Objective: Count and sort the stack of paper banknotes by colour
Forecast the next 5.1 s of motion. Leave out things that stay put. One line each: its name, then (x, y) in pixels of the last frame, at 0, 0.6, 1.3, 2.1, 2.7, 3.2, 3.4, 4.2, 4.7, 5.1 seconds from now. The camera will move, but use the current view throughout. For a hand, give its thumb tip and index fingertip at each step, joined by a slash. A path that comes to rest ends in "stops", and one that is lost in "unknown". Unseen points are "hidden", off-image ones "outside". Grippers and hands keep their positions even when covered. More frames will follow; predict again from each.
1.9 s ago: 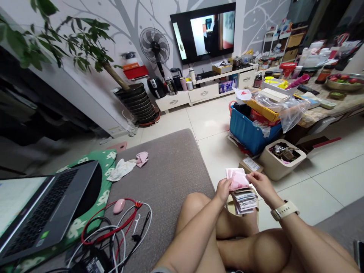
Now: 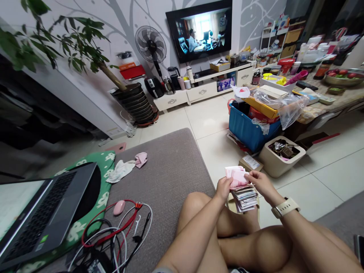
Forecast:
left hand: (235, 177)/(236, 179) (234, 177)/(237, 180) (230, 174)/(232, 180) (229, 174)/(232, 180) (229, 174)/(230, 182) (229, 175)/(230, 182) (230, 175)/(229, 182) (231, 175)/(233, 178) (234, 176)/(236, 175) (228, 173)/(231, 176)

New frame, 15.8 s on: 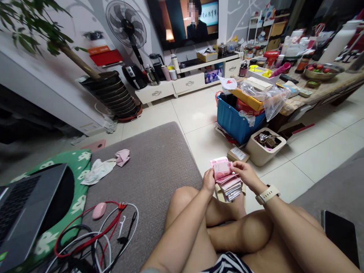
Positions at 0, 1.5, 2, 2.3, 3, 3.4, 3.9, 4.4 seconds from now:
left hand: (215, 166)/(219, 169) (221, 168)/(222, 168) (218, 168)/(219, 171) (219, 168)/(218, 171) (220, 167)/(219, 172) (217, 166)/(220, 168) (217, 166)/(220, 168) (222, 168)/(224, 172)

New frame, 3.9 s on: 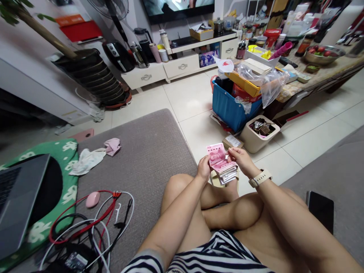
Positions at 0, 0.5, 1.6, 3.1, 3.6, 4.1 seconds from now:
stack of paper banknotes: (223, 164) (225, 166) (215, 157) (229, 175) (232, 179) (229, 178)
right hand: (227, 149)/(228, 156) (226, 152)/(228, 154) (231, 155)/(224, 151) (228, 173)/(227, 173) (231, 177)/(230, 178) (228, 175)/(224, 171)

